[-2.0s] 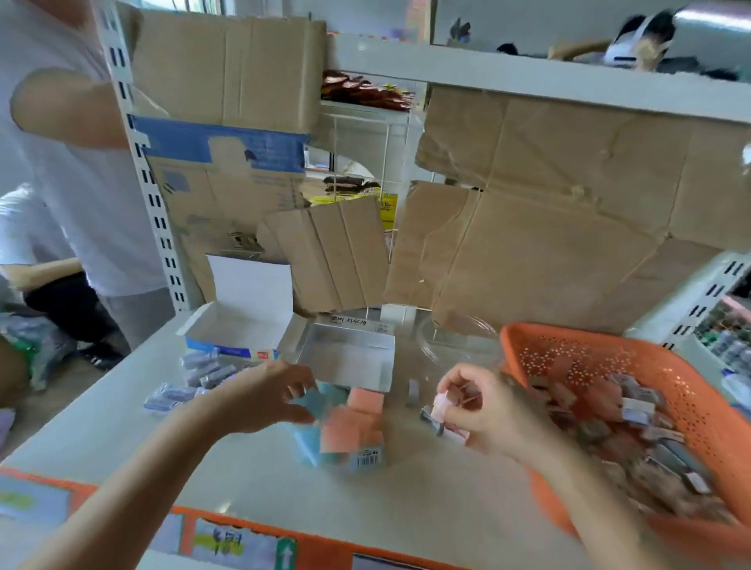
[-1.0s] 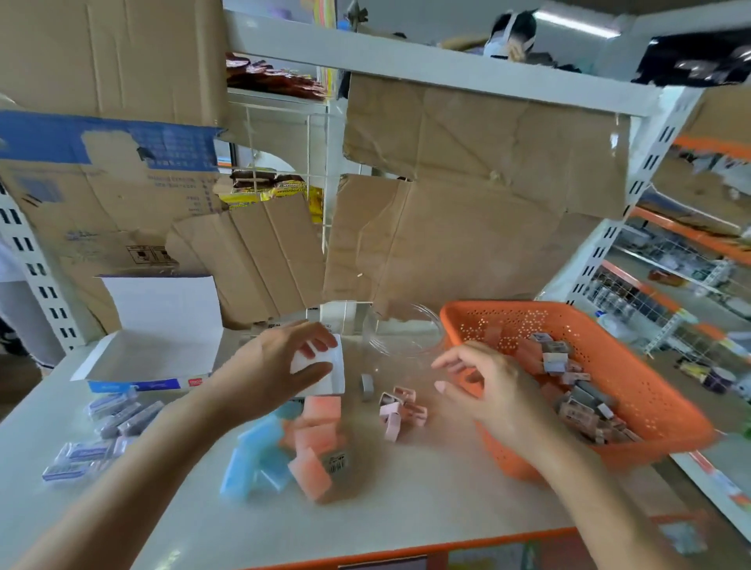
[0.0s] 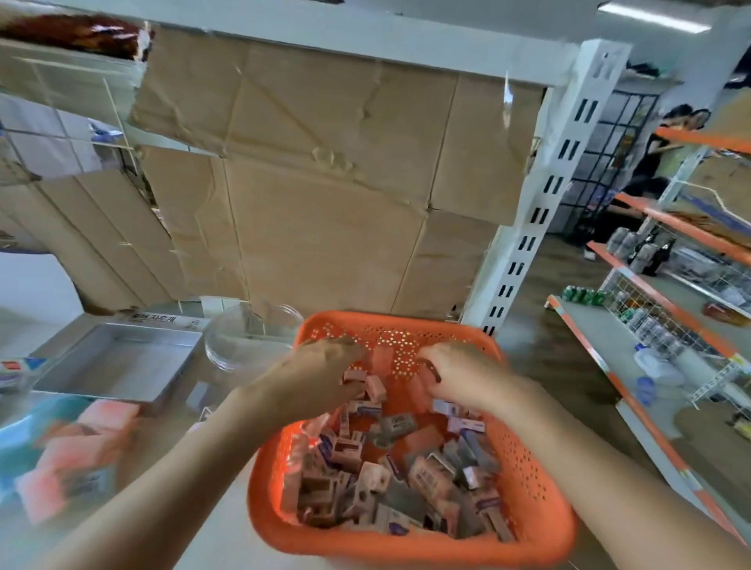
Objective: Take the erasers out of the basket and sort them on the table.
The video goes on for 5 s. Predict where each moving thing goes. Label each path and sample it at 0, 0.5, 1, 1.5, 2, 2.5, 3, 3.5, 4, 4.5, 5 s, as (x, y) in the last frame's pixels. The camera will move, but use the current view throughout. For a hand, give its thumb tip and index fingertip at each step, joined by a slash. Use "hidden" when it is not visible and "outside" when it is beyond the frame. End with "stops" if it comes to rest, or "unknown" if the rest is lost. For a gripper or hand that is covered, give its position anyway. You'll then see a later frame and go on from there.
pink erasers: (420, 391) (405, 386) (406, 393) (429, 395) (433, 393) (449, 380) (347, 394) (168, 429) (68, 497) (50, 515) (36, 520)
white erasers in purple sleeves: hidden (368, 409) (368, 409) (370, 408) (374, 400) (378, 391) (221, 373) (67, 401) outside outside outside
left hand: (370, 373)/(379, 354) (359, 362)/(376, 348) (361, 368)/(376, 356) (345, 405)/(380, 394) (360, 412)/(381, 405) (380, 397)/(399, 371) (232, 388)/(244, 363) (78, 419)/(98, 389) outside outside outside
right hand: (430, 381)/(426, 379) (408, 396)/(406, 392) (400, 388)/(404, 388) (418, 399)/(414, 388) (419, 403)/(417, 392) (440, 388)/(436, 379) (344, 401)/(334, 377) (172, 437)/(158, 405) (65, 503)/(66, 473) (53, 525)/(65, 490) (53, 464)/(48, 443)

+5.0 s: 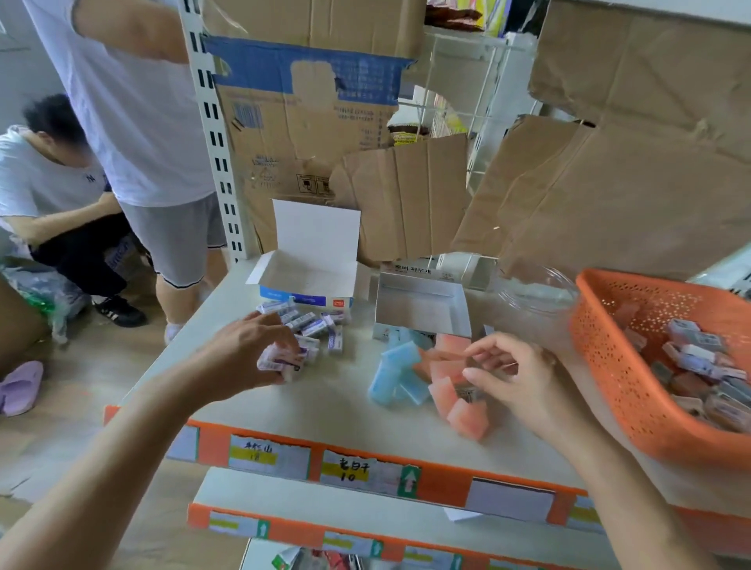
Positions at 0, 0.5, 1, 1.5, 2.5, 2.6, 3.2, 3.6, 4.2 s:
pink pencil sharpeners: hidden hidden (670, 339) (637, 339) (663, 336) (698, 339) (710, 356) (705, 355) (700, 355)
left hand: (291, 377)/(302, 351) (427, 343)/(443, 308) (625, 331)/(603, 304) (646, 327)/(649, 310) (637, 330)/(647, 313) (651, 347)/(657, 334) (602, 387)/(605, 371) (607, 391)/(608, 366) (624, 375)/(625, 362)
right hand: (461, 377)/(463, 361) (574, 353)/(570, 325) (718, 359)/(704, 331) (653, 348)/(625, 316) (658, 343)/(654, 329) (687, 344)/(685, 336) (709, 364)/(703, 352) (705, 366)/(702, 350) (703, 365)/(696, 350)

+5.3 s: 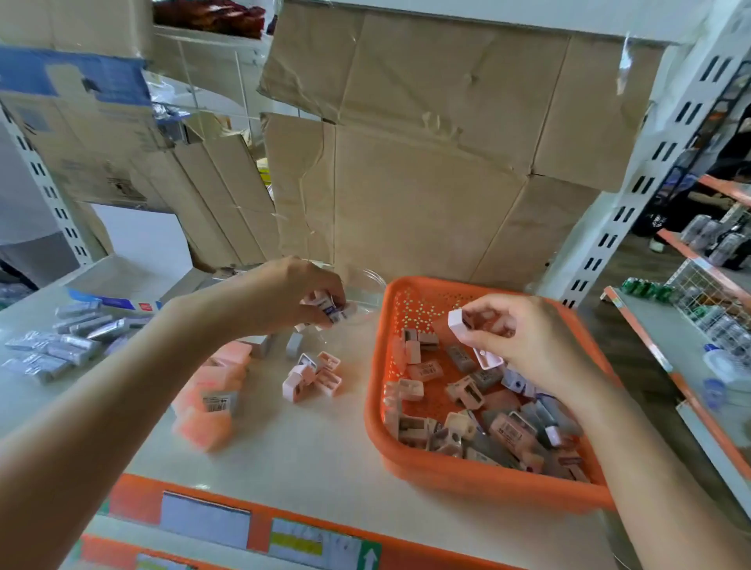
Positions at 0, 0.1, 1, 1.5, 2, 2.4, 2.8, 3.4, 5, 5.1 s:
pink pencil sharpeners: (464, 323) (437, 316) (326, 373) stops
white erasers in purple sleeves: (325, 307) (294, 309) (143, 311) (83, 326) hidden hidden hidden hidden hidden hidden
left hand: (331, 319)/(344, 303) (300, 323)/(315, 307) (144, 328)/(163, 313) (84, 346)/(103, 330) (136, 311)/(153, 295) (302, 287)/(316, 279) (458, 335)/(460, 329) (460, 348)/(470, 335) (446, 394)/(471, 367) (454, 395)/(471, 373)
right hand: (450, 332)/(452, 320) (426, 328)/(428, 314) (327, 376)/(332, 367) (285, 344)/(292, 330) (291, 311)/(296, 298) (430, 317)/(427, 303) (541, 342)/(521, 319) (535, 344)/(514, 326) (510, 368)/(506, 353) (508, 367)/(505, 354)

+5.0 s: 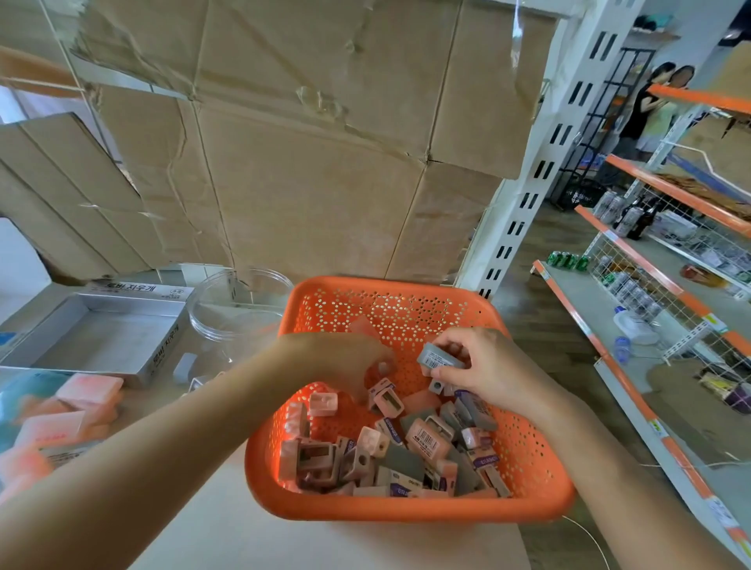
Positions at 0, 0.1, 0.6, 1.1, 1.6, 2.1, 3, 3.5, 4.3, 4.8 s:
blue eraser with barcode: (439, 358) (436, 357) (441, 347) (384, 312) (134, 339) (33, 409) (52, 410) stops
white eraser in purple sleeve: hidden hidden (379, 381) (221, 309) outside outside hidden hidden hidden hidden
left hand: (364, 403)/(392, 368) (372, 402)/(392, 375) (373, 383)/(394, 360) (221, 322)/(248, 305) outside/(2, 343) outside (87, 331)/(104, 309) (354, 343)/(374, 319) (376, 346)/(381, 333) (373, 350)/(379, 339)
right hand: (426, 369)/(422, 353) (424, 369)/(421, 354) (427, 358)/(427, 342) (371, 322)/(366, 305) (142, 355)/(116, 339) (31, 405)/(40, 390) (266, 328)/(258, 315) (450, 339)/(434, 322) (435, 357)/(413, 354) (426, 363)/(422, 358)

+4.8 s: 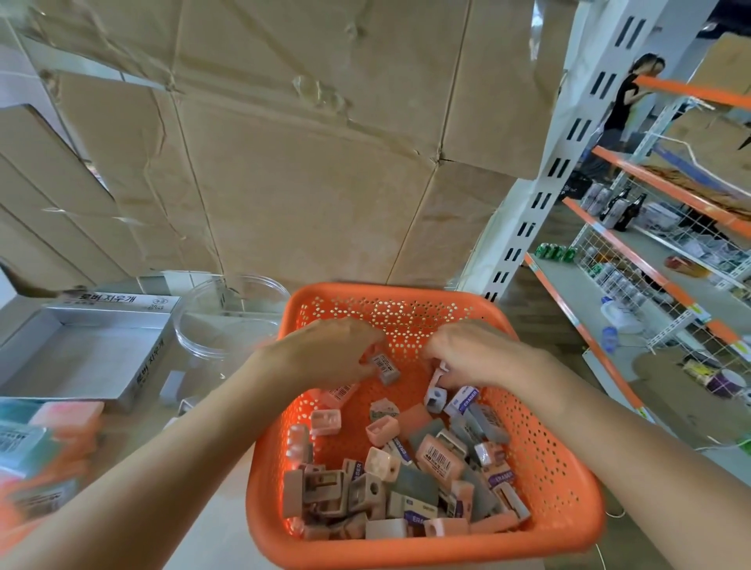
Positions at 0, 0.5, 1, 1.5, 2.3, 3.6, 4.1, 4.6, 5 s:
white pencil sharpener: (441, 374) (454, 384) (453, 392) (451, 396) (314, 360) (173, 453) stops
gray pencil sharpeners: hidden hidden hidden (368, 459) (194, 358) (150, 425) stops
left hand: (378, 362)/(383, 348) (377, 388)/(390, 372) (376, 464)/(394, 445) (370, 473)/(384, 452) (209, 368)/(232, 360) (195, 344)/(213, 315) (357, 345)/(365, 319) (374, 382)/(379, 349) (370, 390)/(376, 357)
right hand: (432, 372)/(427, 366) (431, 379)/(444, 379) (430, 388)/(440, 390) (430, 392)/(441, 393) (308, 368)/(316, 362) (235, 385)/(226, 340) (446, 364)/(431, 332) (429, 377)/(404, 351) (425, 426)/(394, 402)

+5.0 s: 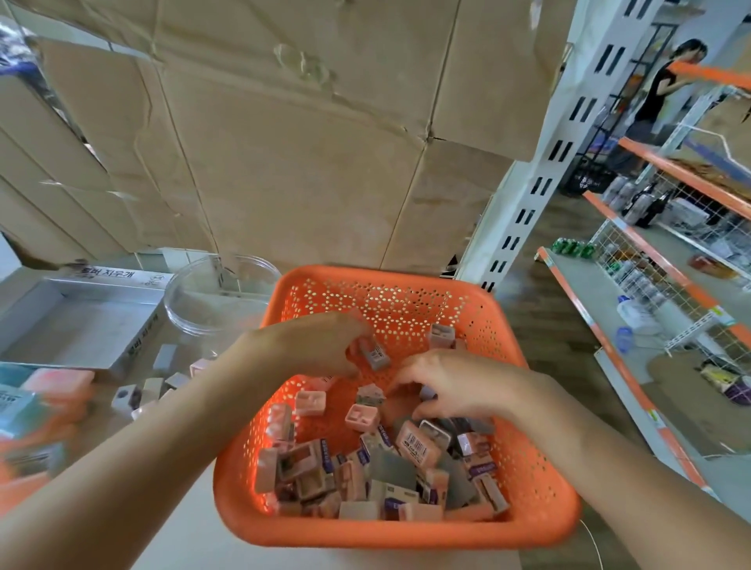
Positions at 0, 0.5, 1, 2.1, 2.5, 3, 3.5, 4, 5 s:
plain blue eraser: hidden (415, 379) (433, 368) (426, 335) (258, 312) outside outside outside hidden
white erasers in purple sleeves: (378, 443) (378, 443) (379, 435) (310, 312) (97, 295) outside outside outside hidden
left hand: (358, 374)/(367, 343) (357, 384)/(374, 372) (370, 436)/(389, 411) (304, 316)/(321, 292) (103, 309)/(118, 287) outside outside outside (270, 356)/(302, 337)
right hand: (410, 413)/(381, 388) (404, 387)/(399, 365) (418, 378)/(419, 359) (413, 350)/(416, 331) (260, 324)/(249, 307) outside outside outside (410, 372)/(405, 350)

